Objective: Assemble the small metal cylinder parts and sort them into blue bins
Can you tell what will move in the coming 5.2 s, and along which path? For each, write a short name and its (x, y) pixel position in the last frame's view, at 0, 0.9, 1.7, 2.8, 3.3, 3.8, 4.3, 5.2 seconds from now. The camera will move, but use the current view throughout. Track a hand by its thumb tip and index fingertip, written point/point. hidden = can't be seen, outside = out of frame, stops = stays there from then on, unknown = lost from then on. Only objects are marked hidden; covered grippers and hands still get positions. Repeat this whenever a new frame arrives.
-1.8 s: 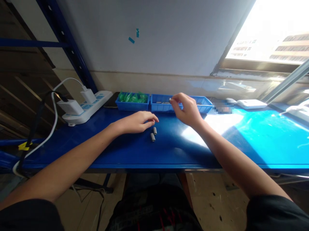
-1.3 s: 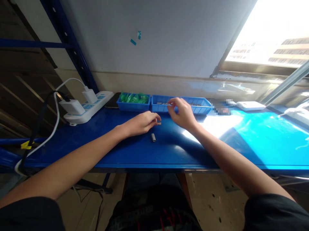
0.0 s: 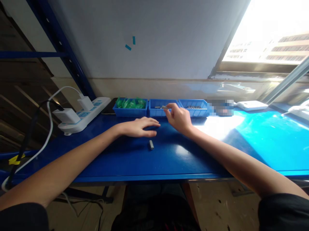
small metal cylinder: (151, 144) (156, 122) hidden hidden hidden hidden hidden hidden
blue plastic bin: (162, 107) (162, 107) (165, 107) (166, 113) (158, 108) (161, 108) (162, 108) (163, 106)
blue plastic bin: (195, 108) (195, 108) (198, 106) (190, 105) (181, 107) (178, 108) (177, 110) (180, 111)
left hand: (156, 133)/(160, 127) (157, 124)/(156, 127) (170, 121)/(168, 108) (163, 122)/(158, 117) (155, 115)/(160, 109) (158, 114)/(167, 104) (158, 113)/(170, 105) (164, 121)/(165, 106)
right hand: (166, 111)/(167, 108) (158, 122)/(158, 122) (177, 105)/(181, 107) (202, 102)/(199, 100) (189, 102)/(189, 100) (177, 103)/(179, 100) (174, 105)/(178, 101) (180, 108)/(180, 102)

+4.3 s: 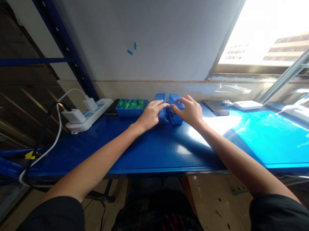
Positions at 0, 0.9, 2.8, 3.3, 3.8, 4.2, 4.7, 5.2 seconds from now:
blue plastic bin: (161, 108) (162, 106) (163, 95) (165, 101) stops
blue plastic bin: (176, 109) (178, 110) (186, 107) (186, 104) (186, 102) (186, 101) stops
left hand: (158, 113)/(169, 105) (164, 120)/(165, 106) (158, 90)/(154, 84) (158, 100)/(156, 94) (165, 105)/(167, 104) (158, 96)/(156, 92) (144, 109)/(138, 102) (152, 108)/(147, 102)
right hand: (173, 105)/(176, 101) (179, 107)/(178, 103) (188, 110)/(189, 97) unknown

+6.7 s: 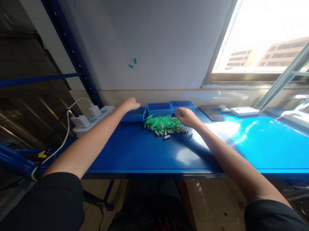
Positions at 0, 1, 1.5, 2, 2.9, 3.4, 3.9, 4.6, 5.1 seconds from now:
small green plastic bag: hidden (138, 98) (138, 137) stops
left hand: (144, 107)/(138, 107) (134, 102)/(136, 96) (151, 110)/(150, 101) (144, 113)/(138, 111) (146, 116)/(148, 115) (145, 118)/(149, 118) (144, 113)/(143, 114) (146, 116)/(148, 116) (145, 116)/(146, 116)
right hand: (177, 114)/(174, 113) (174, 117)/(172, 115) (176, 117)/(171, 114) (176, 118)/(171, 115) (171, 108)/(170, 108) (157, 113)/(160, 111) (152, 121)/(149, 121) (153, 117)/(153, 112) (150, 127)/(145, 113)

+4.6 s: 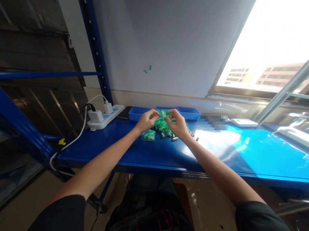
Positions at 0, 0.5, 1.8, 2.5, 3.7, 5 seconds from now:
small green plastic bag: (163, 117) (162, 118) (161, 118) (160, 112) (162, 118) (160, 118)
left hand: (159, 116)/(160, 117) (159, 117)/(159, 116) (154, 108)/(155, 116) (155, 113)/(157, 109) (163, 122)/(165, 121) (160, 119)/(163, 117)
right hand: (165, 118)/(166, 114) (163, 126)/(160, 113) (168, 117)/(165, 116) (165, 120)/(161, 119) (166, 112)/(164, 120) (163, 117)/(160, 116)

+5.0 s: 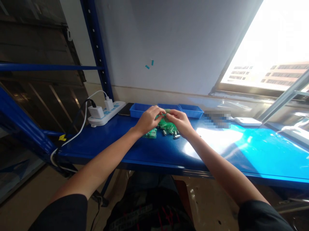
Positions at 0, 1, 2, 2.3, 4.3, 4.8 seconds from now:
small green plastic bag: (163, 115) (164, 113) (148, 98) (151, 108) hidden hidden
left hand: (163, 116)/(165, 115) (162, 111)/(160, 106) (146, 99)/(145, 92) (150, 117)/(151, 113) (153, 111)/(150, 109) (156, 108)/(153, 108)
right hand: (166, 114)/(163, 113) (169, 113)/(169, 113) (168, 116)/(168, 116) (172, 116)/(172, 117) (180, 110)/(181, 109) (180, 110)/(181, 109)

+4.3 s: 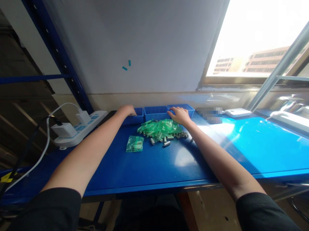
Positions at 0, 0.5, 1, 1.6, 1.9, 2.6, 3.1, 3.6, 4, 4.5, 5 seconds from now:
small green plastic bag: hidden hidden hidden hidden hidden (155, 129) (146, 122) (151, 116) (145, 115) (146, 121) (152, 116)
left hand: (139, 116)/(136, 115) (142, 113)/(139, 113) (147, 119)/(148, 112) (147, 118)/(149, 116) (146, 119)/(148, 118) (151, 127)/(153, 127) (144, 113)/(147, 121) (152, 119)/(153, 122) (145, 116)/(147, 117) (145, 113)/(149, 122) (152, 124)/(153, 120)
right hand: (168, 112)/(170, 110) (168, 112)/(170, 110) (167, 114)/(167, 110) (169, 117)/(168, 111) (169, 117)/(167, 112) (161, 126)/(155, 119) (154, 126)/(150, 127) (154, 115)/(154, 120) (149, 120)/(148, 121) (155, 121)/(148, 119) (154, 116)/(154, 122)

